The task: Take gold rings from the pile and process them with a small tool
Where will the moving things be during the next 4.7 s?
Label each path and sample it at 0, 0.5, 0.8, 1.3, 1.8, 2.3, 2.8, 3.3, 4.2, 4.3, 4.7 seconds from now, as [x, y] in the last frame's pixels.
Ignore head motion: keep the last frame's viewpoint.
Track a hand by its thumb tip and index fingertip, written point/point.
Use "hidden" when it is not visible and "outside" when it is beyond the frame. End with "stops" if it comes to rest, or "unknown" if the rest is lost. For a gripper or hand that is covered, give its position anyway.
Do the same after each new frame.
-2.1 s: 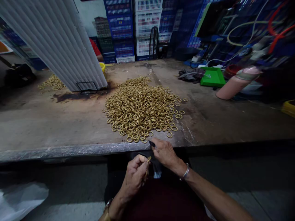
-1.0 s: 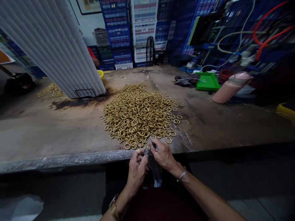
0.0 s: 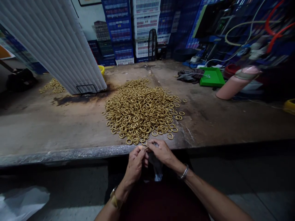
small black hand tool: [155, 145] [149, 151] [153, 139] [145, 140] [156, 137] [155, 140] [148, 149] [152, 142] [153, 140] [153, 139] [152, 143]
gold ring: [147, 148] [146, 148] [144, 151] [135, 157] hidden hidden hidden hidden hidden hidden hidden
gold ring: hidden hidden hidden [143, 142] [145, 142] [146, 146] [145, 146] [134, 165] hidden hidden hidden
left hand: [145, 148]/[147, 153] [144, 148]/[146, 154] [142, 153]/[144, 157] [134, 149]/[138, 153] [144, 144]/[146, 147] [144, 146]/[144, 150] [144, 147]/[145, 149] [135, 147]/[138, 151] [140, 148]/[140, 146] [143, 149]/[142, 143] [144, 149]/[146, 150]
right hand: [148, 143]/[148, 148] [150, 154]/[148, 153] [154, 143]/[151, 140] [147, 142]/[143, 140] [147, 141]/[149, 144] [148, 140]/[149, 145] [150, 152]/[146, 151] [150, 143]/[150, 142] [147, 143]/[147, 143] [147, 144]/[148, 145] [144, 144]/[146, 147]

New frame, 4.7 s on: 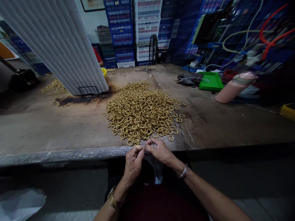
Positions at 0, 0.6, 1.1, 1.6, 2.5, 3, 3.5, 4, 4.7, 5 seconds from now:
small black hand tool: [153, 144] [151, 149] [153, 143] [156, 136] [153, 141] [156, 141] [149, 151] [173, 135] [151, 146] [152, 145]
gold ring: [144, 148] [145, 147] [147, 153] [141, 152] hidden hidden hidden hidden hidden hidden
gold ring: [155, 135] [155, 135] [155, 135] [152, 139] [146, 146] [147, 148] [146, 148] [143, 158] hidden hidden
gold ring: [171, 138] [171, 138] [171, 138] [171, 138] [171, 138] [171, 138] [171, 138] [161, 143] [147, 150] [145, 149]
left hand: [145, 150]/[147, 151] [143, 148]/[143, 152] [145, 153]/[144, 157] [140, 148]/[143, 149] [146, 147]/[147, 149] [144, 147]/[145, 152] [146, 149]/[146, 154] stops
right hand: [145, 145]/[147, 148] [148, 149]/[147, 152] [154, 146]/[151, 143] [159, 138]/[156, 136] [146, 143]/[149, 148] [149, 142]/[150, 147] [151, 152]/[147, 152] [170, 136]/[172, 135] [148, 147]/[147, 148] [147, 144]/[148, 150]

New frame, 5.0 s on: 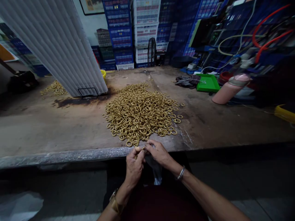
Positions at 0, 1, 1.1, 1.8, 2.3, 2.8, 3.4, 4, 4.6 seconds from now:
small black hand tool: [151, 145] [146, 152] [145, 153] [182, 118] [179, 121] [153, 136] [151, 140] [151, 142] [146, 150]
gold ring: hidden hidden hidden hidden hidden [148, 137] [141, 142] [143, 145] [143, 146]
left hand: [144, 151]/[146, 153] [141, 149]/[142, 155] [141, 150]/[142, 156] [146, 153]/[147, 152] [146, 154]/[144, 153] [137, 149]/[137, 150] [140, 143]/[141, 147] [142, 146]/[143, 151] [142, 147]/[143, 153]
right hand: [145, 145]/[147, 150] [147, 155]/[145, 155] [148, 154]/[145, 154] [181, 120]/[182, 117] [176, 122]/[176, 122] [148, 136]/[147, 137] [143, 140]/[142, 141] [143, 143]/[144, 146] [147, 153]/[143, 153]

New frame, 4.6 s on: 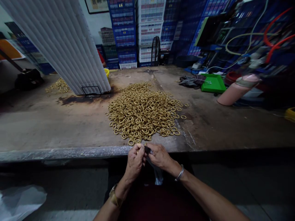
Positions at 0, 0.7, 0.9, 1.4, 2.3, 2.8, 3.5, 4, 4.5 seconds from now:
small black hand tool: [148, 150] [142, 141] [140, 139] [151, 136] [155, 135] [155, 136] [149, 143] [150, 143] [154, 139]
gold ring: [145, 145] [137, 158] hidden hidden hidden hidden hidden hidden hidden
left hand: [145, 146]/[145, 152] [137, 151]/[139, 156] [135, 151]/[137, 152] [138, 144]/[138, 149] [148, 140]/[149, 140] [145, 140]/[145, 145] [143, 141]/[143, 146] [141, 141]/[142, 144] [141, 143]/[141, 147]
right hand: [149, 152]/[145, 153] [141, 143]/[142, 141] [139, 141]/[141, 140] [148, 136]/[148, 136] [148, 135]/[150, 140] [147, 136]/[148, 140] [150, 145]/[147, 146] [150, 144]/[148, 146] [150, 140]/[150, 143]

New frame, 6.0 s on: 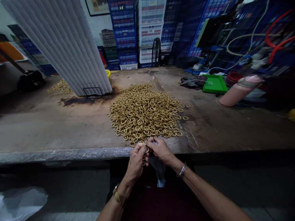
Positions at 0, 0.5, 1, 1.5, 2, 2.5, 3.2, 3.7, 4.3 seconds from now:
small black hand tool: [154, 142] [155, 140] [150, 149] [150, 151] [147, 143] [136, 141] [160, 136] [163, 141] [159, 149]
left hand: [146, 145]/[147, 148] [146, 147]/[147, 151] [147, 148]/[147, 150] [147, 150]/[146, 153] [151, 166]/[149, 172] [155, 174]/[158, 171] [149, 145]/[154, 143] [156, 145]/[156, 151] [156, 147]/[155, 152]
right hand: [146, 142]/[149, 146] [148, 142]/[149, 145] [150, 150]/[149, 153] [151, 152]/[148, 154] [145, 144]/[144, 146] [139, 142]/[138, 142] [153, 140]/[155, 143] [155, 141]/[158, 144] [158, 150]/[156, 153]

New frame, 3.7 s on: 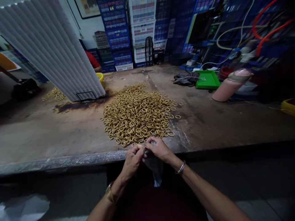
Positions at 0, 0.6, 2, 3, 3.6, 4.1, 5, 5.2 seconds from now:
small black hand tool: [153, 143] [150, 152] [134, 145] [151, 142] [152, 140] [150, 144] [153, 140] [152, 138]
gold ring: [144, 145] [145, 149] [130, 169] hidden hidden hidden hidden hidden
gold ring: hidden hidden hidden [143, 146] [144, 147] [142, 146] [145, 153] [140, 152]
left hand: [145, 147]/[146, 154] [144, 150]/[145, 155] [130, 161]/[130, 163] [141, 143]/[143, 145] [142, 147]/[145, 154] [143, 147]/[144, 154] [143, 152]/[144, 156] [138, 150]/[140, 154]
right hand: [145, 143]/[148, 147] [148, 152]/[147, 155] [135, 148]/[135, 145] [142, 143]/[145, 148] [144, 140]/[147, 147] [142, 145]/[143, 148] [153, 144]/[151, 143] [151, 138]/[151, 139]

